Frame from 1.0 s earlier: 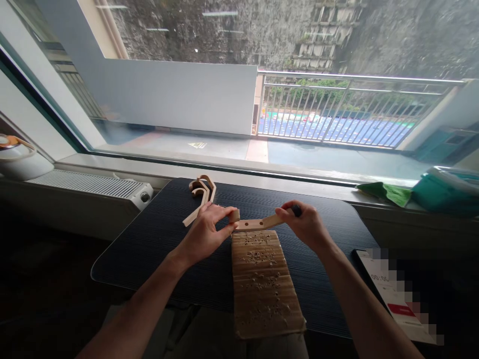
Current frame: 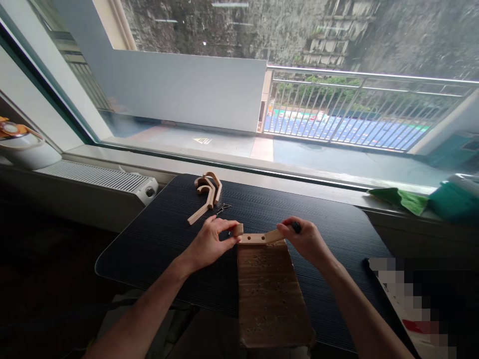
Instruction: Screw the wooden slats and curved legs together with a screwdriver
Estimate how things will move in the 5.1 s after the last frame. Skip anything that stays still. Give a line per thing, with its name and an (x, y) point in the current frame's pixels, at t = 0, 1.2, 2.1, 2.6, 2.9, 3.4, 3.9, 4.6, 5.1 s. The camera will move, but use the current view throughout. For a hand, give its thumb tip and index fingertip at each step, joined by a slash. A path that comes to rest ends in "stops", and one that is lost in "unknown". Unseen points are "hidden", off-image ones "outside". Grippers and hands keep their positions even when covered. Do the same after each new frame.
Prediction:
small metal screw: hidden (228, 232) (253, 233) (254, 239) (253, 239) stops
left hand: (240, 239)/(241, 227) (223, 235)/(228, 226) (249, 229)/(249, 235) (257, 235)/(254, 244) (254, 234)/(253, 244) (251, 236)/(259, 236) (249, 243)/(243, 208) (252, 241)/(248, 231) (254, 243)/(250, 241)

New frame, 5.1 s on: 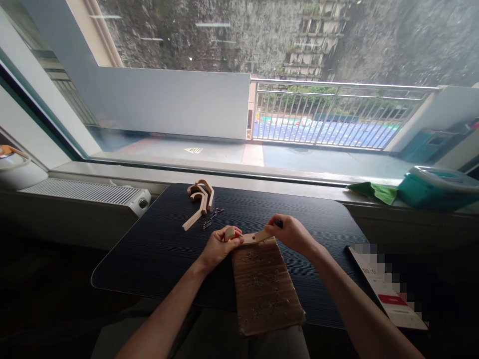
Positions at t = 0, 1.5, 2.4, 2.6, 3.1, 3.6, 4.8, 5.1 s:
small black-handled screwdriver: (278, 223) (286, 255) (287, 257) (294, 232) (284, 228) (305, 207) (242, 218) (236, 226)
right hand: (267, 226)/(269, 229) (273, 255)/(271, 254) (275, 253)/(274, 244) (276, 232)/(274, 225) (271, 228)/(270, 231) (289, 203)/(281, 198) (233, 215)/(234, 218) (227, 216)/(230, 220)

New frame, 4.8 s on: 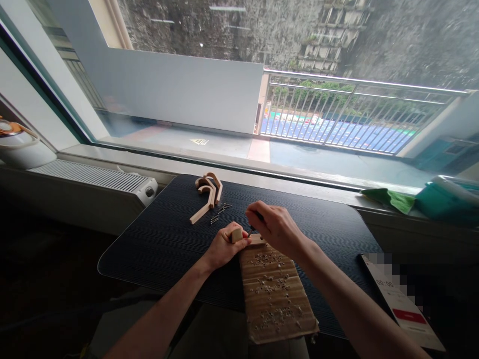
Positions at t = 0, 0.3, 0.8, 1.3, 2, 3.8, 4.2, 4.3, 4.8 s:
small black-handled screwdriver: (258, 218) (251, 226) (254, 226) (250, 228) (255, 223) hidden hidden (260, 232) (247, 230)
right hand: (249, 214)/(248, 217) (243, 215)/(244, 218) (249, 213)/(250, 217) (245, 216)/(247, 220) (254, 223)/(250, 223) unknown

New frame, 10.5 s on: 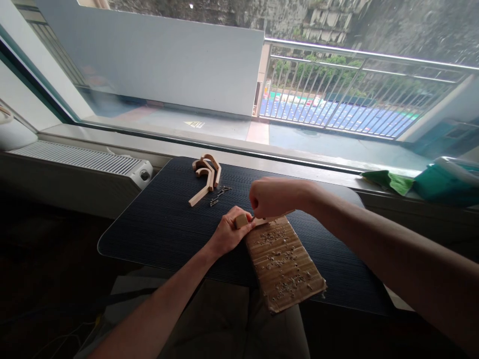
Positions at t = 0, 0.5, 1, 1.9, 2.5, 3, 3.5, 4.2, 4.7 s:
wooden board in plastic wrap: (281, 262) (281, 262) (281, 262) (286, 266) (267, 263) stops
small black-handled screwdriver: (254, 215) (251, 210) (271, 223) (302, 243) (297, 210) (294, 206) (295, 207) (297, 199) (270, 203)
small metal screw: hidden hidden hidden (255, 221) (250, 212) stops
left hand: (256, 223)/(251, 224) (256, 224)/(253, 221) (255, 224)/(252, 222) (254, 232)/(249, 209) (247, 221)/(249, 204) (249, 215)/(249, 198) (254, 213)/(251, 211) (256, 219)/(252, 212) (253, 216)/(252, 214)
right hand: (261, 217)/(261, 217) (258, 212)/(255, 214) (256, 214)/(253, 216) (298, 250)/(292, 237) (291, 215)/(289, 206) (285, 211)/(281, 209) (286, 213)/(284, 212) (301, 205)/(295, 200) (268, 203)/(266, 209)

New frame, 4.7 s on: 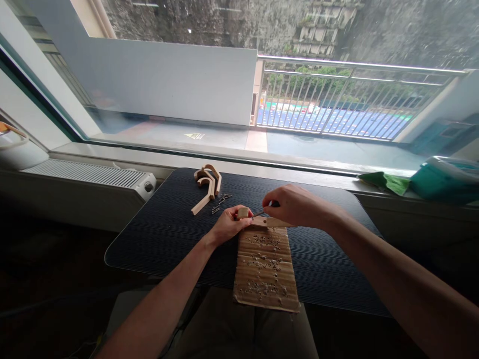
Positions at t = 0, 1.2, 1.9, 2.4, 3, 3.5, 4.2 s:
small black-handled screwdriver: (268, 207) (249, 204) (255, 201) (253, 204) (253, 205) (253, 210) (255, 205)
right hand: (266, 208)/(265, 213) (255, 210)/(255, 212) (257, 204)/(251, 206) (259, 206)/(257, 209) (257, 211)/(254, 215) (253, 208)/(253, 211) (259, 209)/(254, 205)

